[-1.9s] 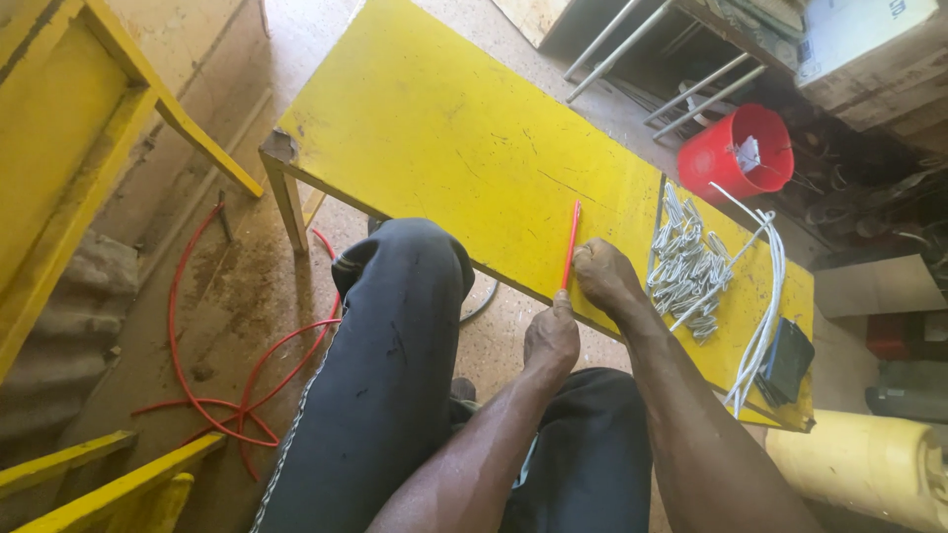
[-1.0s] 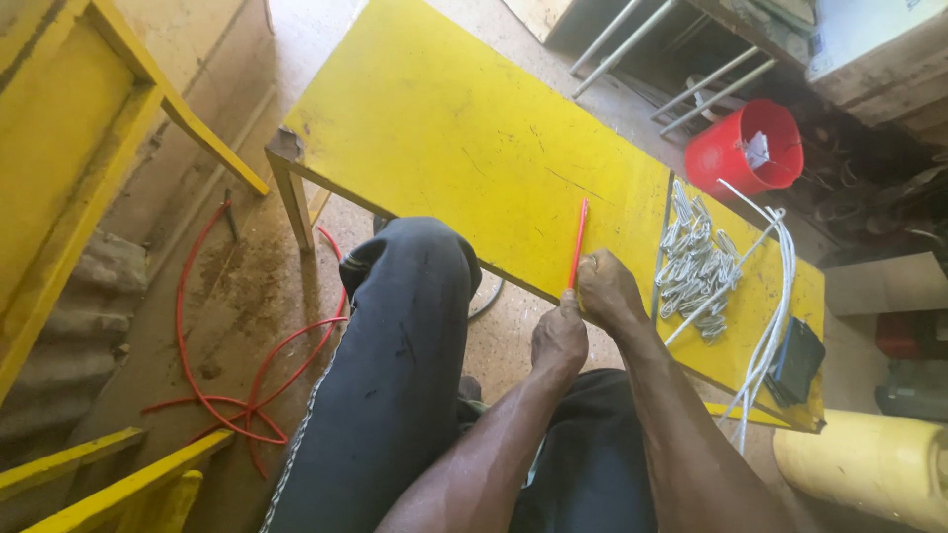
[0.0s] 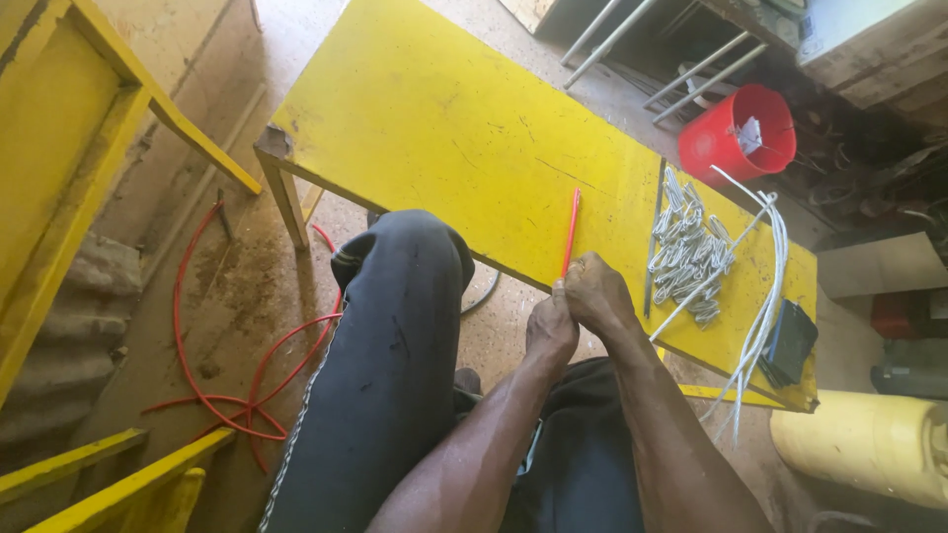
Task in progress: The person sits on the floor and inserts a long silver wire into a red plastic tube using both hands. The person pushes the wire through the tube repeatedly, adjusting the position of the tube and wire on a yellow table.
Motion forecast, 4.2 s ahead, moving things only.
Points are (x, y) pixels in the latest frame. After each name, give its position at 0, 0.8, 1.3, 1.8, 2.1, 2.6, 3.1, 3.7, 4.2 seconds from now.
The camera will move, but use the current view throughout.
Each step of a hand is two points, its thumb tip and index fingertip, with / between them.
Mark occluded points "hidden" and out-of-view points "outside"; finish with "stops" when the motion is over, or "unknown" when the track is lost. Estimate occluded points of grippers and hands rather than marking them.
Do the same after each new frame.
red plastic cable sheath: (569, 244) (567, 249) (570, 268) (614, 314) (602, 340) (596, 336) (580, 341) (578, 361) (600, 373)
small knife with wrapped handle: hidden hidden (576, 323) (639, 343) (639, 348) (622, 350) (621, 365) (669, 347) (697, 350)
left hand: (563, 281)/(583, 319) (558, 295)/(581, 326) (556, 310)/(561, 354) (592, 352)/(583, 378) (639, 290)/(616, 290) (637, 259)/(622, 276) (605, 260)/(599, 282) (599, 296)/(593, 325) (628, 321)/(634, 345)
right hand: (566, 268)/(566, 277) (563, 278)/(564, 283) (558, 307)/(552, 319) (621, 321)/(619, 311) (614, 320)/(607, 326) (599, 333)/(588, 334) (580, 359)/(588, 355) (636, 339)/(639, 294) (661, 335)/(671, 333)

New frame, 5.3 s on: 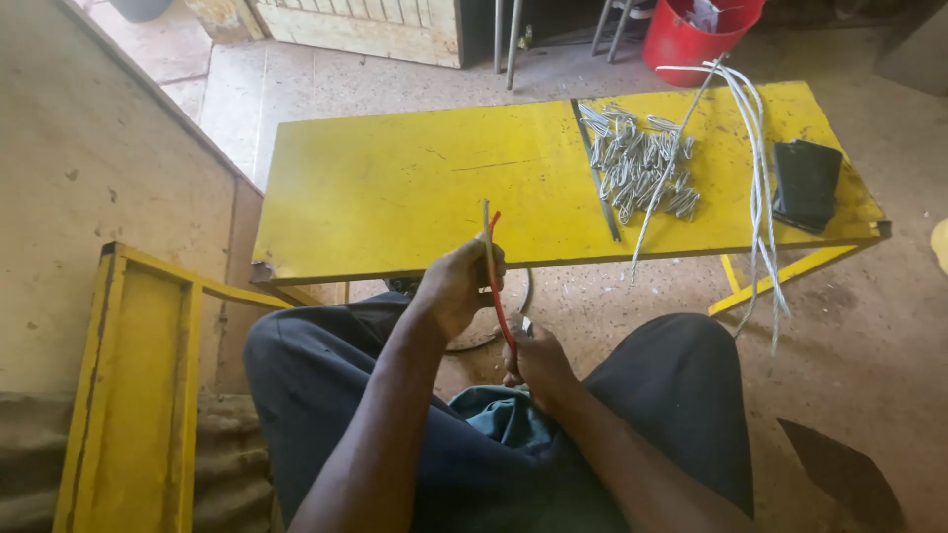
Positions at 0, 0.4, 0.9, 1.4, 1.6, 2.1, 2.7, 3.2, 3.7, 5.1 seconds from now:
red plastic cable sheath: (498, 303) (487, 311) (495, 290) (489, 271) (493, 258) (484, 259) (489, 248) (495, 279) stops
long silver wire: (486, 225) (450, 243) (474, 220) (443, 201) (450, 188) (441, 195) (468, 218) hidden hidden hidden
small knife with wrapped handle: (526, 326) (525, 321) (531, 311) (540, 314) (534, 302) (521, 299) (509, 285) (500, 247) (491, 217) (480, 220)
left hand: (475, 237)/(501, 254) (458, 265)/(472, 275) (468, 247)/(497, 267) (441, 215)/(466, 225) (472, 200)/(468, 218) (465, 209)/(441, 194) (456, 164)/(437, 166) (447, 175)/(442, 168) (449, 168)/(443, 168) (444, 165)/(440, 163)
right hand: (512, 313)/(503, 339) (504, 316)/(500, 337) (514, 302)/(505, 314) (519, 304)/(513, 328) (516, 295)/(519, 305) (503, 293)/(511, 297) (497, 283)/(507, 276) (492, 252)/(501, 250) (473, 219)/(474, 227) (471, 220)/(474, 228)

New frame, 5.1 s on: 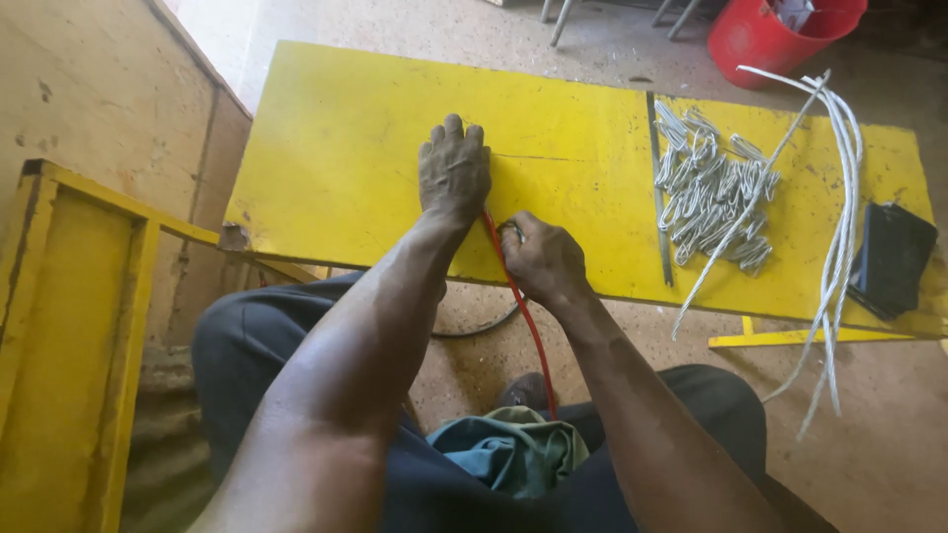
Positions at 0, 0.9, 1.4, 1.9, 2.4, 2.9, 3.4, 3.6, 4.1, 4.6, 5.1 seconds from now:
red plastic cable sheath: (518, 296) (496, 307) (497, 315) (485, 276) (484, 274) (485, 277) (487, 284) (487, 285) (485, 291) (485, 298) (484, 302)
small knife with wrapped handle: (514, 231) (486, 236) (487, 252) (490, 268) hidden hidden hidden hidden hidden hidden hidden
left hand: (480, 146)/(474, 141) (462, 162)/(468, 130) stops
right hand: (504, 232)/(503, 237) (483, 241)/(485, 245) (487, 256)/(487, 261) (488, 264)/(494, 273) (489, 286)/(498, 293) (487, 298)/(499, 298) (491, 315)/(503, 308) (493, 321)/(500, 324) (498, 332)/(500, 335) (498, 335)/(502, 339) (496, 346)/(500, 350)

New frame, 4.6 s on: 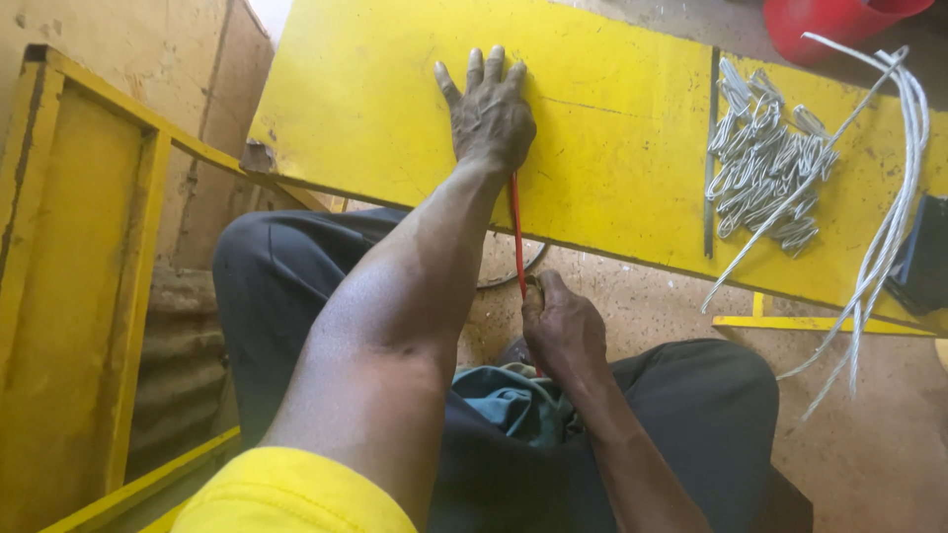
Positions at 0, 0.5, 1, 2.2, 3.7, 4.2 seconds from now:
red plastic cable sheath: (518, 249) (517, 253) (513, 256) (509, 239) (674, 325) (650, 312)
long silver wire: hidden hidden hidden (508, 121) (816, 253) (728, 267)
small knife with wrapped handle: hidden hidden hidden (539, 346) (877, 327) (815, 245)
left hand: (504, 97)/(522, 70) (503, 97)/(520, 65) (500, 101)/(519, 65) (490, 123)/(478, 87) (654, 334)/(660, 302) (671, 348)/(664, 339)
right hand: (532, 287)/(532, 292) (528, 298)/(528, 303) (528, 315)/(528, 315) (523, 348)/(526, 338) (857, 308)/(831, 269) (774, 252)/(758, 228)

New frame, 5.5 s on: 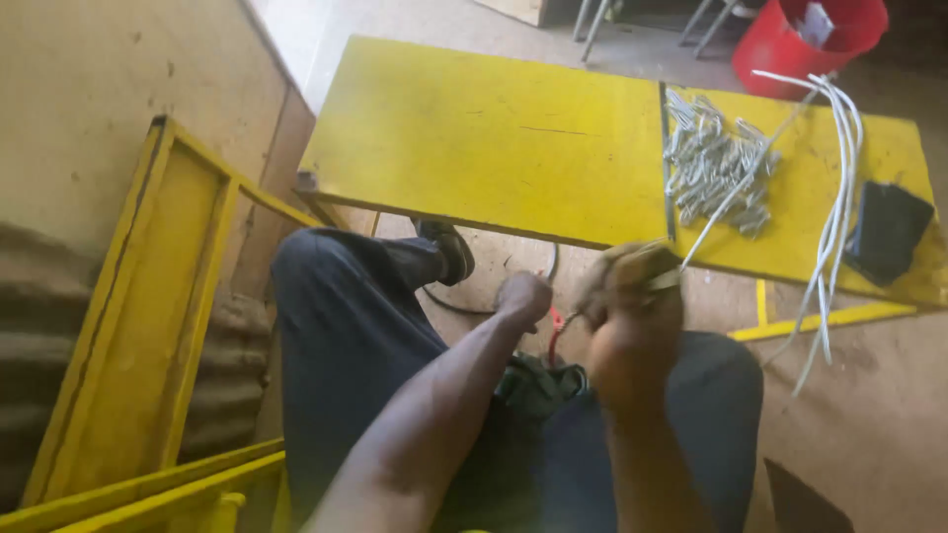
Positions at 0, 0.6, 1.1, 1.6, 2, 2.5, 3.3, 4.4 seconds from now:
red plastic cable sheath: (555, 326) (583, 307) (566, 341) (555, 310) (562, 328) (545, 262) (538, 243) (544, 258)
long silver wire: (575, 314) (661, 190) (622, 223) (725, 191) (667, 118) (579, 99) (534, 120) (533, 115)
small knife with wrapped handle: (659, 280) (621, 254) (625, 230) (630, 206) (634, 187) (596, 236) (553, 291) (557, 204)
left hand: (543, 284)/(541, 306) (587, 265)/(603, 298) (558, 283)/(578, 307) (519, 263)/(531, 298) (586, 260)/(586, 279) (567, 173)/(555, 184) (539, 163)/(528, 169) (538, 159)/(527, 169)
right hand: (694, 283)/(664, 293) (664, 214)/(622, 211) (612, 268)/(572, 285) (714, 221)/(662, 226) (673, 134)/(620, 141) (555, 300)/(531, 316) (546, 288)/(547, 285) (546, 198)/(541, 208)

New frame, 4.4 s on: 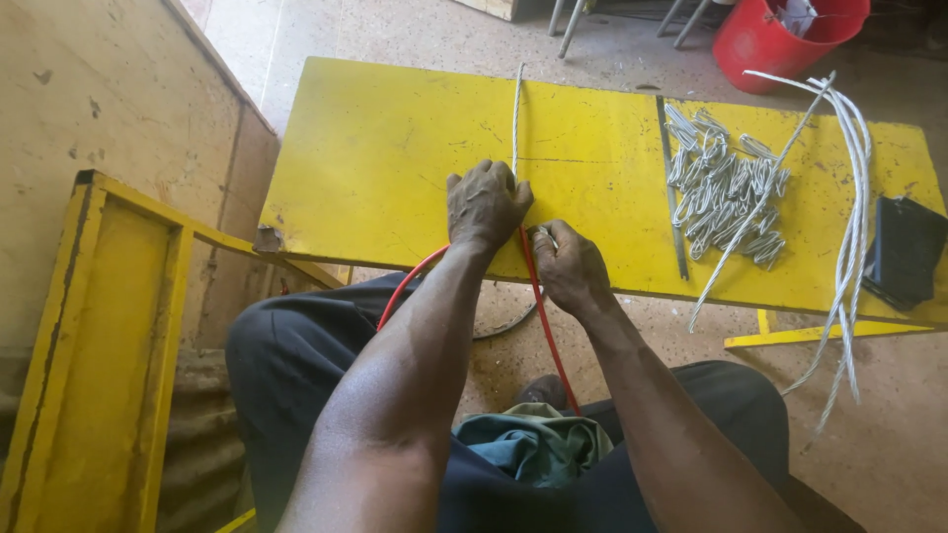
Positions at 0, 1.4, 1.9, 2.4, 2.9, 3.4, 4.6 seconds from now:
red plastic cable sheath: (538, 296) (544, 317) (545, 327) (542, 327) (534, 305) (532, 303) (534, 317)
long silver wire: (515, 133) (517, 136) (516, 134) (518, 134) (515, 137) (513, 140) (521, 179)
small knife with wrapped handle: (550, 238) (537, 249) hidden hidden hidden hidden (612, 245)
left hand: (523, 183)/(511, 193) (521, 188)/(512, 194) (524, 191)/(512, 193) (522, 192)/(513, 194) (516, 190)/(511, 200) (515, 193)/(510, 203) (515, 257)/(524, 240)
right hand: (538, 234)/(531, 241) (534, 256)/(537, 263) (537, 280)/(539, 286) (536, 299)/(538, 303) (538, 315)/(544, 318) (538, 342)/(547, 345) (603, 251)/(621, 223)

